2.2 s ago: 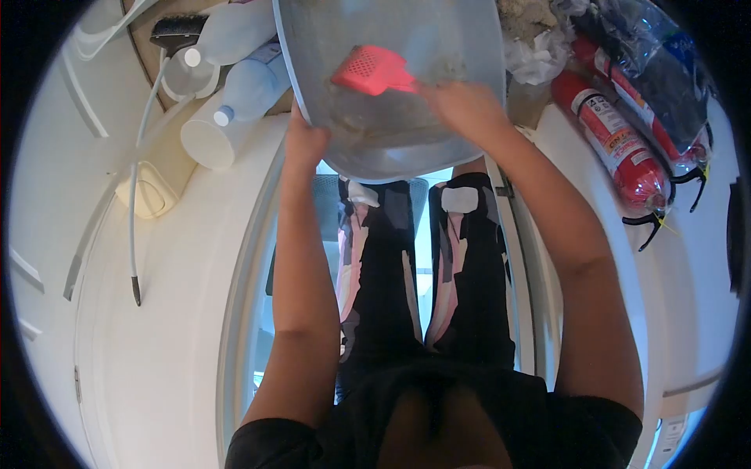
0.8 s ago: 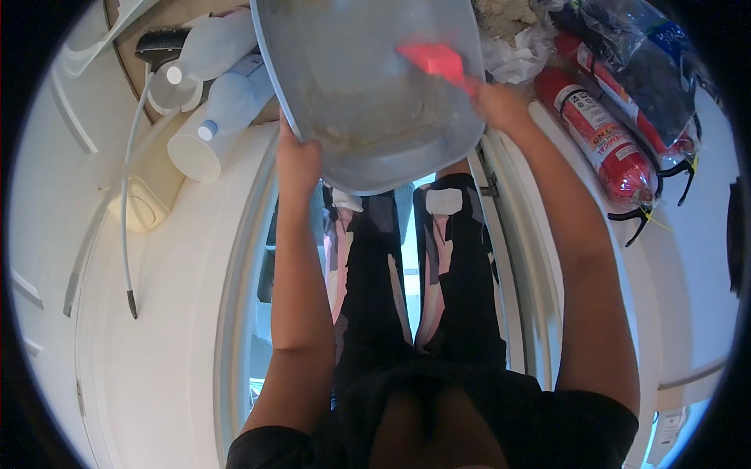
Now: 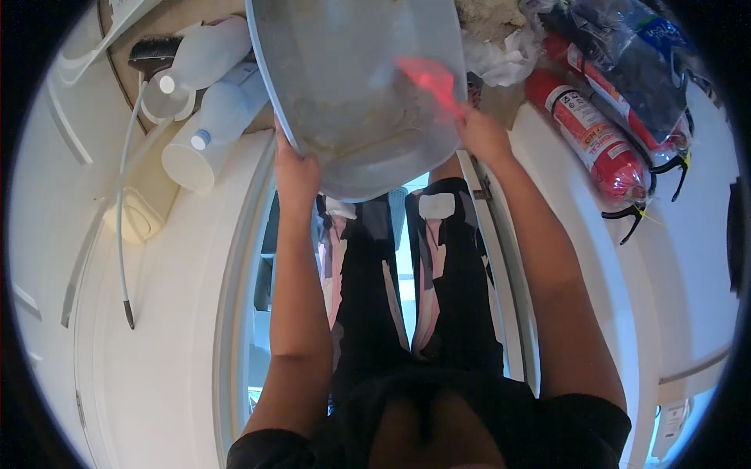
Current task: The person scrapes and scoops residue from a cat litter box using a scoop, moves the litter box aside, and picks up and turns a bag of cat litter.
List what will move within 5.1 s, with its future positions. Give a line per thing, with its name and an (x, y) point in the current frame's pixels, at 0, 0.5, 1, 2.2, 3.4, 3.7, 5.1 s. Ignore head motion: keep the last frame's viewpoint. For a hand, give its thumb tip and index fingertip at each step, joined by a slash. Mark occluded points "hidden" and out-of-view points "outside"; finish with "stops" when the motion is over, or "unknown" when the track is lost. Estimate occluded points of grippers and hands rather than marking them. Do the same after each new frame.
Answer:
grey-blue litter box tray: (354, 73) (349, 65) (339, 69) (354, 80) (359, 64) (317, 60) outside
red litter scoop: (434, 82) (370, 61) (366, 63) (537, 41) stops
left hand: (304, 160)/(278, 119) (305, 154)/(268, 113) (290, 164)/(254, 121) (542, 280)/(536, 248) (676, 264)/(688, 228) (235, 267)/(204, 201) (301, 171)/(303, 161)
right hand: (456, 125)/(456, 113) (406, 95)/(412, 88) (412, 97)/(411, 94) (482, 171)/(487, 151) (494, 182)/(501, 162) (484, 187)/(496, 160) outside

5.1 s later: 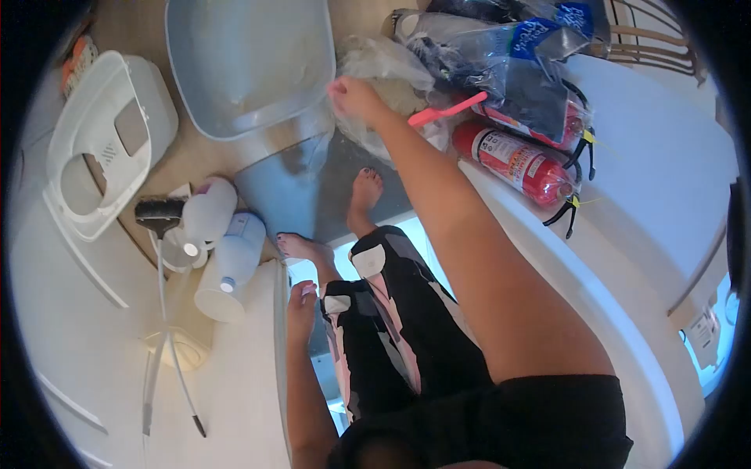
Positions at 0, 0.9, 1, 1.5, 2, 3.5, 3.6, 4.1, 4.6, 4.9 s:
grey Feline Fresh cat litter bag: (516, 12) (516, 12) (516, 12) (516, 12) (516, 12) outside hidden hidden outside (305, 61)
left hand: (312, 295)/(311, 287) (214, 282)/(213, 270) (182, 286)/(183, 272) (73, 296)/(76, 288) (49, 224)/(57, 212) outside outside unknown
right hand: (328, 93)/(330, 86) (472, 207)/(476, 209) (471, 221)/(471, 210) (569, 242)/(564, 224) (652, 121)/(645, 116) unknown

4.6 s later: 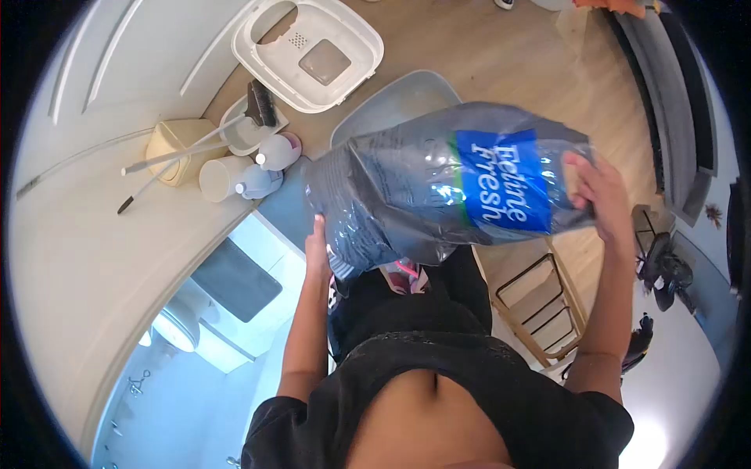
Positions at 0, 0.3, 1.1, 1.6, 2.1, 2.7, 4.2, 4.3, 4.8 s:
grey Feline Fresh cat litter bag: (444, 188) (390, 196) (369, 196) (372, 199) (378, 205) (392, 203) (373, 185) (371, 189) (360, 206)
left hand: (317, 216)/(332, 218) (321, 218)/(328, 232) (349, 202)/(345, 202) (366, 192)/(365, 196) (391, 194)/(386, 197) (435, 189)/(429, 191) (397, 159)/(382, 155) (391, 163)/(376, 159) (363, 189)/(356, 192)
right hand: (581, 159)/(567, 159) (475, 140)/(473, 149) (427, 139)/(430, 143) (434, 146)/(437, 149) (443, 157)/(447, 162) (454, 163)/(455, 163) (455, 133)/(464, 137) (451, 137)/(460, 140) (431, 158)/(439, 159)

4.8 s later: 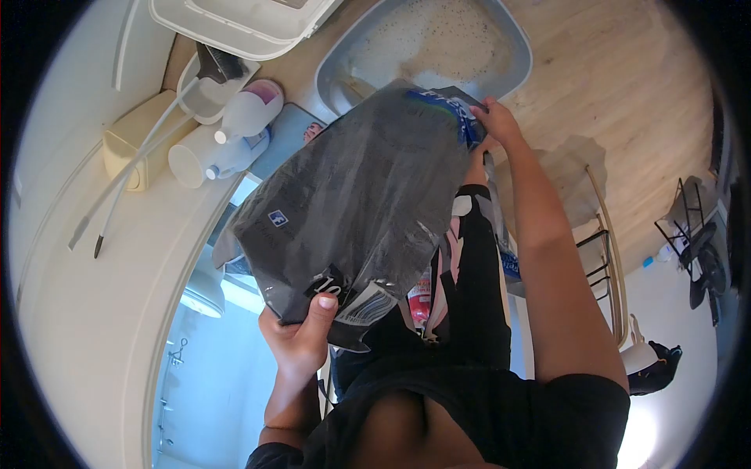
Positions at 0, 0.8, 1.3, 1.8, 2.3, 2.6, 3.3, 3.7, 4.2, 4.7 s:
grey Feline Fresh cat litter bag: (358, 205) (409, 201) (408, 152) (397, 129) (443, 154) (409, 175) (353, 219) (330, 212) (306, 211) (324, 189)
left hand: (327, 292)/(319, 279) (409, 298)/(396, 280) (398, 207)/(385, 193) (368, 169)/(356, 153) (439, 177)/(424, 168) (360, 227)/(348, 212) (280, 269)/(278, 261) (251, 266)/(254, 256) (204, 270)/(214, 255) (220, 249)/(229, 232)
right hand: (471, 108)/(483, 106) (532, 127)/(539, 128) (543, 83)/(551, 84) (540, 66)/(550, 69) (563, 113)/(570, 120) (537, 116)/(546, 120) (467, 134)/(480, 134) (455, 122)/(471, 121) (421, 104)/(434, 103) (451, 90)/(463, 94)

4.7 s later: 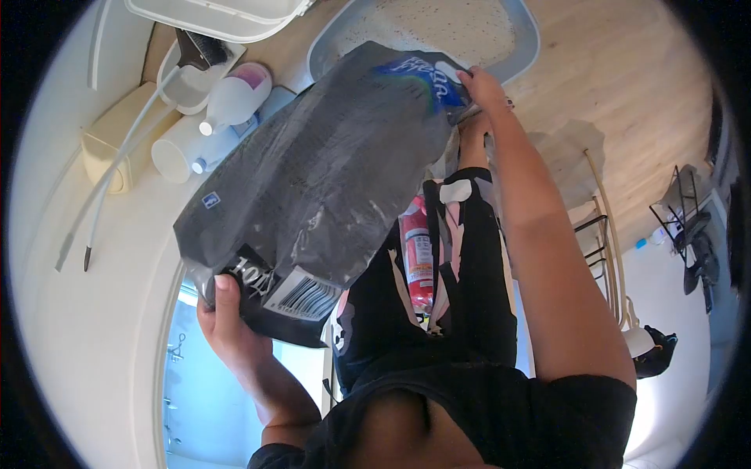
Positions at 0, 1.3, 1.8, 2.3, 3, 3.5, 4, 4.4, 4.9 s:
grey Feline Fresh cat litter bag: (326, 185) (386, 162) (380, 159) (393, 167) (380, 172) (382, 170) (385, 168) (394, 169) (396, 162)
left hand: (218, 273)/(225, 248) (289, 217)/(293, 208) (333, 224)/(331, 218) (310, 238)/(324, 228) (301, 243)/(316, 232) (304, 243)/(319, 233) (310, 242)/(323, 232) (315, 240)/(327, 233) (327, 241)/(333, 229)
right hand: (457, 72)/(469, 76) (509, 78)/(517, 83) (482, 129)/(461, 144) (456, 120)/(465, 119) (442, 132)/(459, 127) (450, 122)/(461, 118) (468, 94)/(469, 96) (490, 82)/(505, 80) (461, 116)/(494, 94)

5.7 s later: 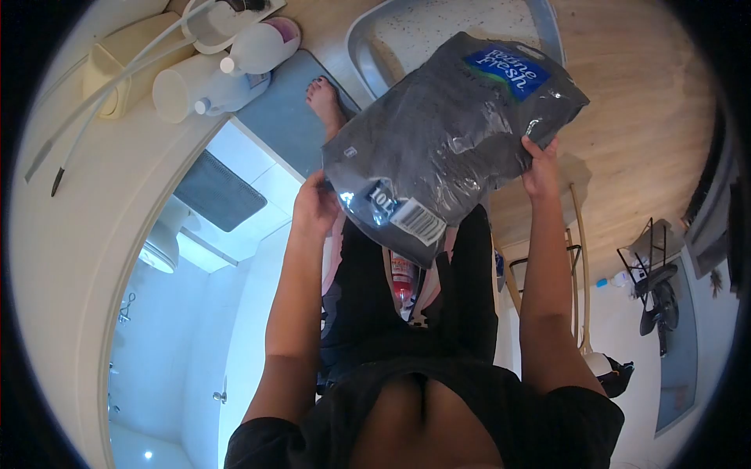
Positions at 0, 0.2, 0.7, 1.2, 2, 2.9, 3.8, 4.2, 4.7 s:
grey Feline Fresh cat litter bag: (446, 141) (442, 147) (448, 148) (466, 140) (463, 132) (463, 163) (434, 191) (432, 194) (451, 182)
left hand: (320, 168)/(335, 166) (317, 175)/(325, 168) (318, 165)/(324, 165) (343, 165)/(342, 160) (465, 220)/(469, 222) (419, 290)/(420, 260) (425, 333)/(429, 307) (445, 341)/(444, 317) (323, 272)/(327, 280)
right hand: (525, 136)/(540, 124) (528, 141)/(544, 125) (546, 135)/(552, 121) (493, 206)/(506, 185) (494, 212)/(494, 192) (554, 129)/(561, 124) (529, 132)/(532, 120) (531, 136)/(530, 124) (532, 151)/(530, 136)

